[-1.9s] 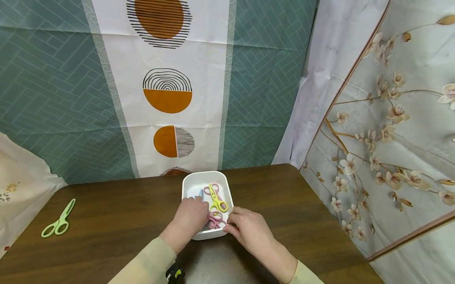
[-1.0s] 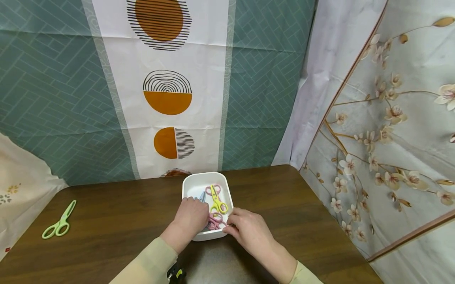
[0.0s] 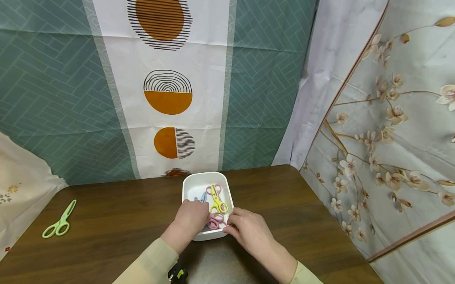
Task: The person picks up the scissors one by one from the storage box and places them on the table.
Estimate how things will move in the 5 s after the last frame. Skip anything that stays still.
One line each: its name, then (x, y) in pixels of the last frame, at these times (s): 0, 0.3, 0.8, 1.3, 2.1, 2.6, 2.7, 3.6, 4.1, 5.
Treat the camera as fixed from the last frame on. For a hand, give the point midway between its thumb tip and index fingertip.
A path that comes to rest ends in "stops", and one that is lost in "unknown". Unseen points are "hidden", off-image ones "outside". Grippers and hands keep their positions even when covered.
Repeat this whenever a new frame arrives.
light blue scissors: (203, 200) (203, 200) (201, 198) (201, 197) (195, 198) (189, 197) (187, 197) (172, 199) (163, 201) (147, 205)
left hand: (204, 216) (203, 216) (200, 211) (199, 209) (195, 208) (189, 209) (188, 209) (172, 210) (162, 211) (146, 214)

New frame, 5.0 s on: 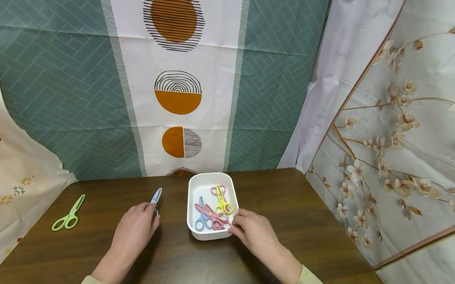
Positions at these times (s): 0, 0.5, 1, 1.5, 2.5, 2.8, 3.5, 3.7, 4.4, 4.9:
light blue scissors: (154, 202) (144, 203) (134, 204) (127, 205) (124, 208) (123, 210) (121, 208) (119, 207) (110, 205) (105, 206)
left hand: (153, 211) (143, 211) (133, 213) (125, 214) (123, 222) (124, 227) (123, 225) (122, 224) (112, 219) (108, 217)

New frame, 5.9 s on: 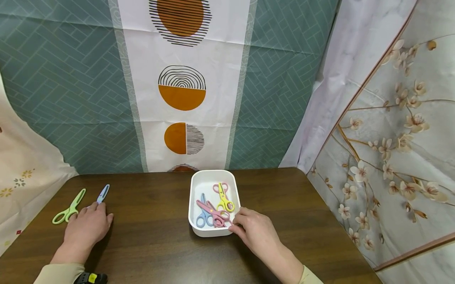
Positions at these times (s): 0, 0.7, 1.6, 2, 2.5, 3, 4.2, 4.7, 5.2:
left hand: (102, 212) (100, 215) (100, 211) (105, 207) (113, 203) (128, 198) (166, 200) (181, 203) (197, 207)

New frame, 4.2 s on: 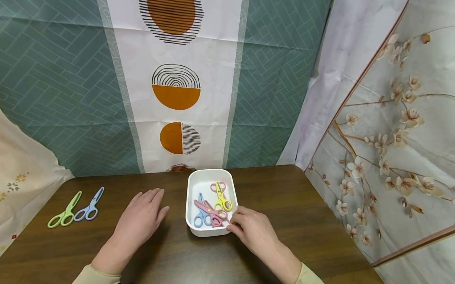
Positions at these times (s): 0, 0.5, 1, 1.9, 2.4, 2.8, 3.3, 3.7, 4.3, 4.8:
pink scissors: (210, 212) (210, 212) (210, 212) (210, 212) (210, 212) (218, 216) (219, 215) (219, 214) (218, 214) (212, 206)
left hand: (162, 200) (178, 203) (194, 207) (208, 214) (212, 218) (215, 219) stops

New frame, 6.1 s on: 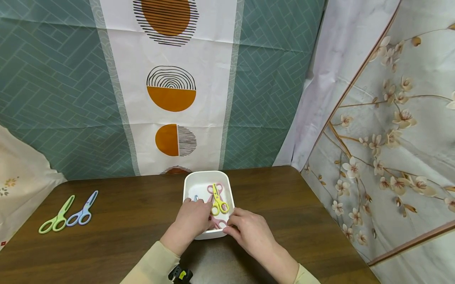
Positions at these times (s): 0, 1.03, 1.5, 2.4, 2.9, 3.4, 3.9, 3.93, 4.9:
pink scissors: (208, 203) (207, 203) (206, 203) (205, 200) (201, 198) (196, 196) (189, 197) (188, 197) (165, 196)
left hand: (209, 221) (205, 218) (205, 218) (203, 213) (200, 211) (194, 208) (188, 209) (187, 209) (164, 207)

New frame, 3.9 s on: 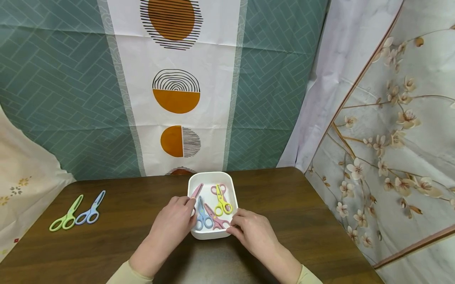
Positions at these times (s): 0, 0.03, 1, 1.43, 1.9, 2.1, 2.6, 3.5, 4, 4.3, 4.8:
pink scissors: (193, 197) (192, 197) (169, 196) (158, 196) (154, 199) (151, 200) (145, 203) (142, 205) (141, 207) (141, 206) (135, 206)
left hand: (192, 209) (191, 209) (169, 206) (158, 207) (154, 207) (151, 208) (144, 211) (142, 217) (144, 223) (145, 222) (140, 221)

